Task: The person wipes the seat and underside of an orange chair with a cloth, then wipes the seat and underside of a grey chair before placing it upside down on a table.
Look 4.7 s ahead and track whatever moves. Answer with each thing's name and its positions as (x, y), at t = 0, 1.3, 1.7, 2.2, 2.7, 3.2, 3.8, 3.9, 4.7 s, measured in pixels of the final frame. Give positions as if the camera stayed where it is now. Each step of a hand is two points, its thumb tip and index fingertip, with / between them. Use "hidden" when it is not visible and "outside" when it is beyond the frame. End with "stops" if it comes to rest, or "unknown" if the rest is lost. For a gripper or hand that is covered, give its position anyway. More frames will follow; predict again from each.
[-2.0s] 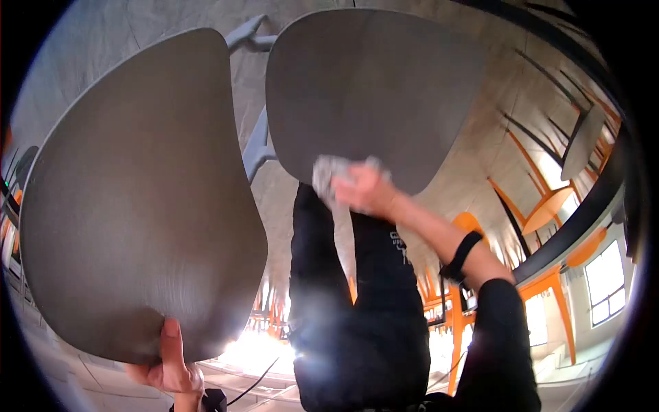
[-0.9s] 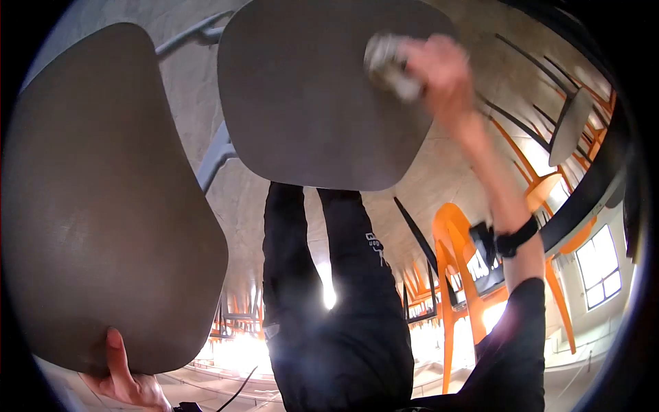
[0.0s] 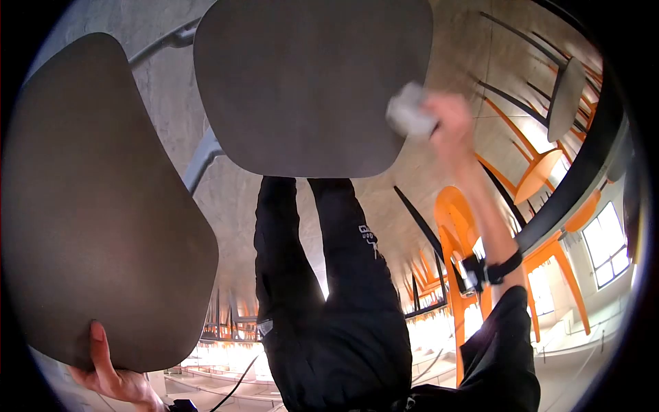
grey-beige cleaning cloth: (411, 111) (448, 154) (231, 127) (397, 95) (253, 64) (399, 31) (160, 88) (150, 96) (346, 12)
grey plastic chair: (247, 108) (243, 112) (250, 96) (242, 113) (233, 123) (237, 115) (243, 101) (241, 100) (230, 119)
left hand: (92, 333)/(77, 316) (110, 331)/(76, 314) (100, 329)/(75, 312) (109, 337)/(78, 318) (116, 338)/(86, 318) (111, 339)/(76, 318) (106, 341)/(89, 328) (101, 337)/(86, 323) (105, 336)/(92, 323)
right hand: (435, 115)/(426, 103) (451, 163)/(464, 156) (242, 159)/(235, 143) (415, 104)/(420, 88) (260, 99)/(253, 84) (422, 42)/(426, 18) (176, 100)/(167, 91) (163, 90)/(155, 77) (366, 46)/(353, 29)

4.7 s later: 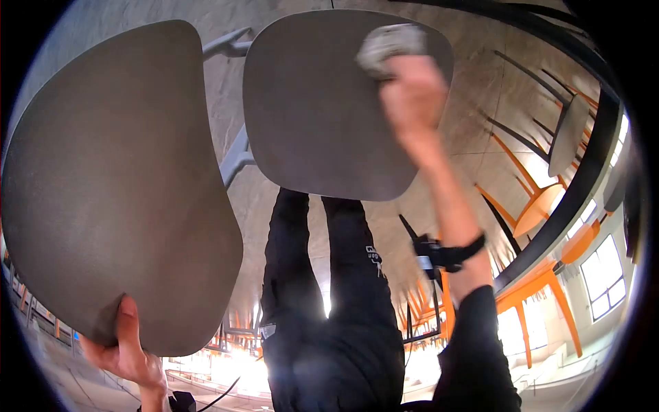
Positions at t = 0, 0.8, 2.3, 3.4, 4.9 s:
grey-beige cleaning cloth: (389, 48) (398, 6) (407, 217) (395, 247) (367, 39)
grey plastic chair: (288, 122) (270, 123) (297, 122) (298, 122) (286, 133)
left hand: (120, 306)/(107, 289) (117, 296)/(88, 269) (111, 303)/(82, 276) (105, 296)/(91, 274) (121, 306)/(107, 281)
right hand: (402, 79)/(393, 64) outside (420, 219)/(415, 218) (404, 246)/(399, 240) (392, 42)/(380, 32)

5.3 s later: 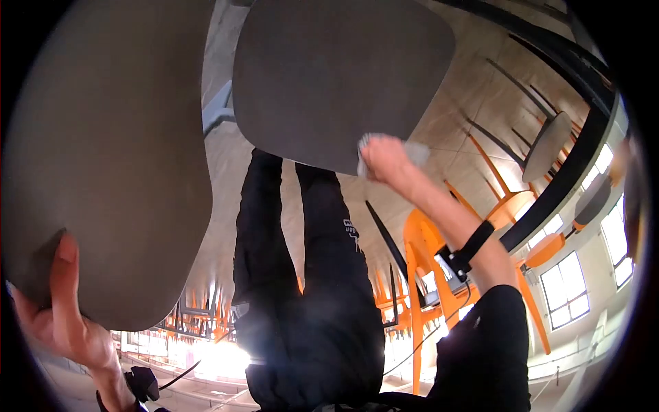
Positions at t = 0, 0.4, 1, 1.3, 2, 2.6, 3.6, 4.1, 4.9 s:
grey-beige cleaning cloth: (402, 152) (373, 71) (389, 151) (421, 196) (382, 134) (355, 119) (276, 98) (442, 83) (294, 38)
grey plastic chair: (278, 93) (253, 91) (246, 89) (247, 91) (260, 93) (272, 88) (276, 66) (277, 90) (268, 94)
left hand: (67, 266)/(56, 235) (65, 251)/(49, 230) (73, 274)/(64, 246) (84, 270)/(67, 245) (76, 268)/(52, 233) (72, 266)/(45, 231) (74, 274)/(51, 238) (59, 281)/(46, 244) (65, 288)/(50, 251)
right hand: (377, 165)/(376, 160) (394, 77)/(387, 63) (354, 170)/(356, 167) (423, 192)/(427, 191) (384, 131)/(389, 126) (369, 135)/(365, 113) (271, 140)/(257, 119) (437, 110)/(424, 84) (291, 72)/(281, 64)

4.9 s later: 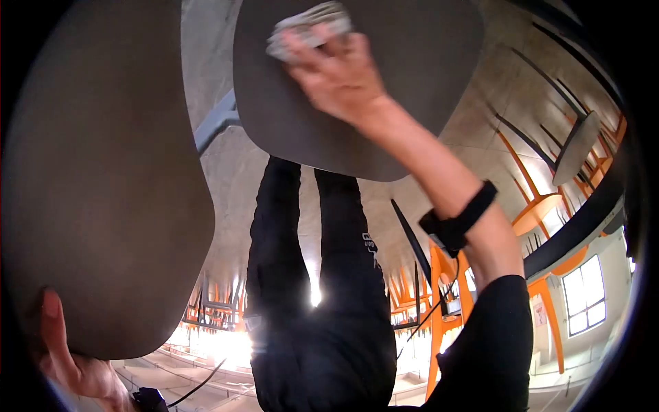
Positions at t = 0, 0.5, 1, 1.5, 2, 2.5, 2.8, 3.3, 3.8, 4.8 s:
grey-beige cleaning cloth: (307, 30) (468, 30) outside (463, 139) (429, 197) (430, 308) (411, 350) (331, 325) (356, 326) outside
grey plastic chair: (278, 99) (271, 91) (271, 94) (277, 92) (241, 145) hidden outside hidden hidden outside
left hand: (72, 327)/(52, 295) (85, 321)/(65, 295) (88, 334)/(80, 300) (69, 302)/(49, 278) (60, 316)/(46, 292) (60, 311)/(35, 284) (79, 301)/(56, 256) unknown
right hand: (307, 69)/(294, 61) (470, 47)/(464, 13) (295, 13)/(281, 3) (475, 132)/(478, 118) (446, 195)/(443, 185) (449, 307)/(444, 291) (420, 350)/(419, 345) (339, 324)/(333, 319) (368, 327)/(363, 319) outside

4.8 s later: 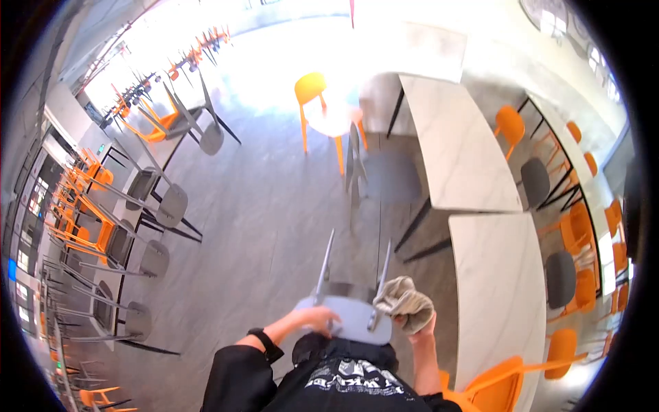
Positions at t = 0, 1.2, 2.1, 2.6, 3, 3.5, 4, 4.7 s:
grey-beige cleaning cloth: (404, 303) (338, 287) (329, 278) (315, 295) (337, 292) (334, 295) (335, 288) (315, 262)
grey plastic chair: (350, 309) (330, 317) stops
left hand: (328, 335)/(341, 322) (332, 286)/(329, 237) (306, 261)/(308, 230) (291, 256)/(314, 237) (318, 276)/(314, 263) (318, 289)/(324, 273) (314, 298)/(317, 278) (291, 258)/(329, 261)
right hand: (424, 300)/(408, 294) (339, 314)/(343, 282) (372, 274)/(362, 262) (338, 306)/(323, 282) (340, 290)/(339, 284) (356, 287)/(361, 276) (352, 300)/(354, 277) (326, 263)/(334, 264)

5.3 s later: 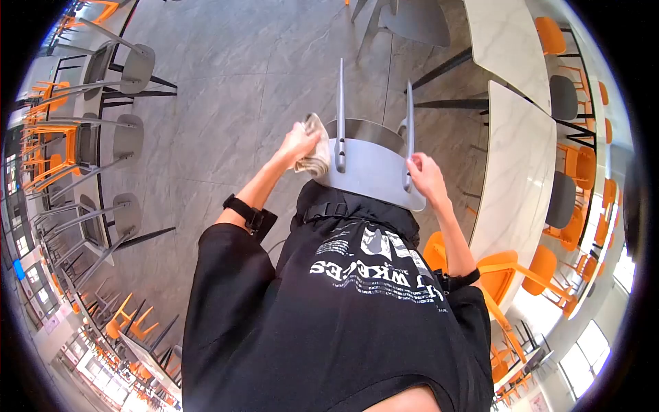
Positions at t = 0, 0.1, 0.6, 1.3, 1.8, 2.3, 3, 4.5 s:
grey-beige cleaning cloth: (315, 147) (323, 167) (325, 150) (327, 158) (341, 152) (381, 185) (389, 186) (374, 178)
grey plastic chair: (371, 160) (371, 160) (367, 167) (370, 166) (376, 162) (379, 155) (383, 156) (391, 167)
left hand: (322, 132)/(306, 130) (331, 157)/(318, 152) (324, 141)/(318, 138) (322, 147)/(319, 142) (348, 150)/(354, 136) (369, 179)/(396, 179) (372, 174)/(393, 184) (365, 175)/(384, 173)
right hand: (408, 162)/(414, 157) (406, 176)/(417, 167) (399, 188)/(411, 181) (401, 185)/(414, 176) (418, 175)/(412, 179) (423, 179)/(417, 181) (426, 184)/(420, 182) (423, 190)/(418, 186)

